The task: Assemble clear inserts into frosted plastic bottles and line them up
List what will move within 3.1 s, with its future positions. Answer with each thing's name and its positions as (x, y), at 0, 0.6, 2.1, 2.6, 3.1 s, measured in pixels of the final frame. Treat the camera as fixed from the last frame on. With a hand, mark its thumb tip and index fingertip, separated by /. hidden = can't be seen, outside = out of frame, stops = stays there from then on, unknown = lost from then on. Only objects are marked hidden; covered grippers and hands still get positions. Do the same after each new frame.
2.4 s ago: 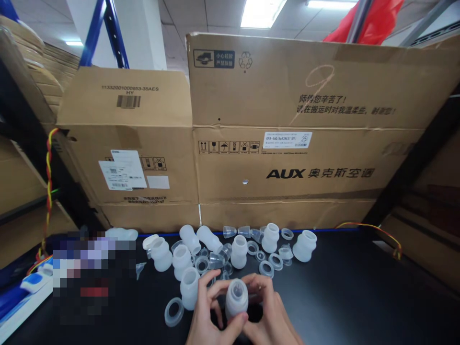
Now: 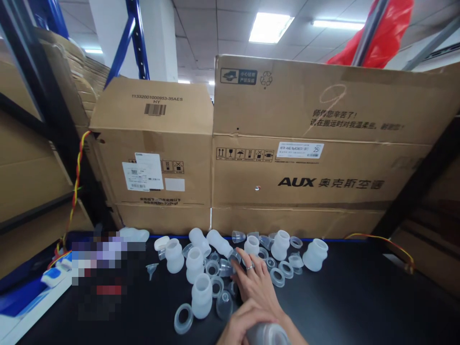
frosted plastic bottle: hidden (249, 316) hidden hidden (419, 286)
clear dome cap: (235, 258) (273, 272) hidden hidden (436, 275)
right hand: (237, 272)/(232, 261) (279, 270)/(270, 262) unknown

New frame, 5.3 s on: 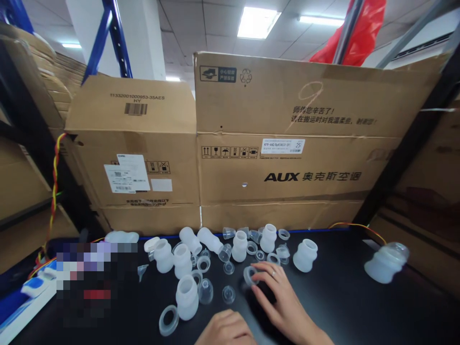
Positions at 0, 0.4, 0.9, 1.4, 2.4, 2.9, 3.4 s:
frosted plastic bottle: (305, 255) (305, 255) (305, 255) (305, 255) (309, 257) (283, 265) (246, 304)
translucent collar ring: (251, 276) (229, 293) (232, 313) (233, 306) (310, 242) (285, 253) (247, 292)
left hand: outside (244, 328)/(250, 337) (226, 301)/(233, 313) (223, 293)/(229, 303) (240, 312)/(245, 302) (238, 310)/(242, 305) (246, 317)/(237, 294)
right hand: (256, 290)/(251, 282) (236, 304)/(232, 261) (241, 326)/(231, 273) (234, 318)/(231, 290) (304, 241)/(310, 234) (288, 258)/(279, 249) (252, 311)/(240, 289)

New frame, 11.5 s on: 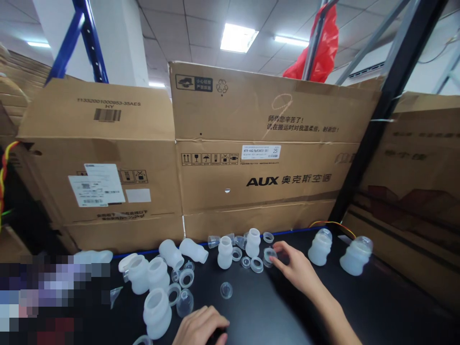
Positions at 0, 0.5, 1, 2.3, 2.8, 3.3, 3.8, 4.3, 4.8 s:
frosted plastic bottle: (225, 253) (225, 253) (225, 253) (225, 253) (225, 252) (223, 260) (217, 289) (217, 291) (214, 291)
translucent collar ring: (270, 255) (268, 260) (256, 266) (229, 267) (229, 238) (232, 245) (234, 265) (233, 268) (232, 270)
right hand: (272, 257)/(272, 253) (269, 262)/(268, 257) (256, 261)/(256, 265) (234, 259)/(230, 262) (224, 232)/(224, 236) (228, 249)/(231, 241) (239, 274)/(230, 246) (226, 274)/(226, 258) (232, 281)/(223, 264)

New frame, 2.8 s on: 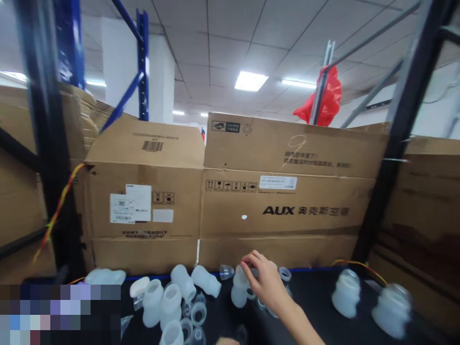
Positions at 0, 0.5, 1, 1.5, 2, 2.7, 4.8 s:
frosted plastic bottle: (240, 288) (239, 299) (233, 335) (233, 338) (230, 337) outside (226, 341)
translucent collar ring: (247, 271) (250, 281) (255, 305) (252, 309) (253, 312) (256, 329) (253, 336)
right hand: (242, 264)/(241, 269) (247, 284)/(250, 275) (263, 317)/(250, 282) (248, 315)/(244, 296) (256, 325)/(243, 302) (254, 343)/(246, 320) (244, 323)/outside

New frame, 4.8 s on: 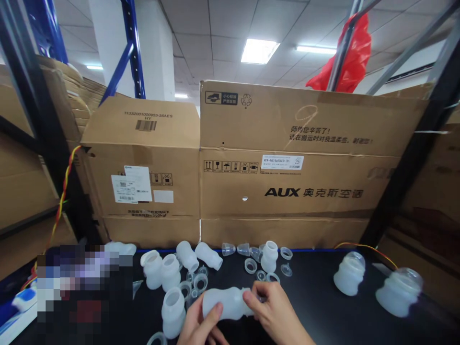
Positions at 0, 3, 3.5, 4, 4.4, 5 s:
frosted plastic bottle: (226, 304) (233, 326) (234, 330) (237, 324) (309, 280) (321, 268)
translucent collar ring: (249, 302) (235, 310) (235, 316) (239, 311) (312, 269) (325, 259)
clear dome cap: (244, 249) (255, 280) (236, 311) (240, 305) (314, 264) (326, 255)
left hand: (220, 300)/(219, 296) outside/(235, 319) outside/(237, 321) outside/(239, 316) outside/(240, 324) outside/(239, 332)
right hand: (240, 291)/(250, 311) (253, 292)/(244, 267) (245, 330)/(223, 311) (245, 336)/(230, 306) (304, 271)/(303, 263) (289, 262)/(286, 255)

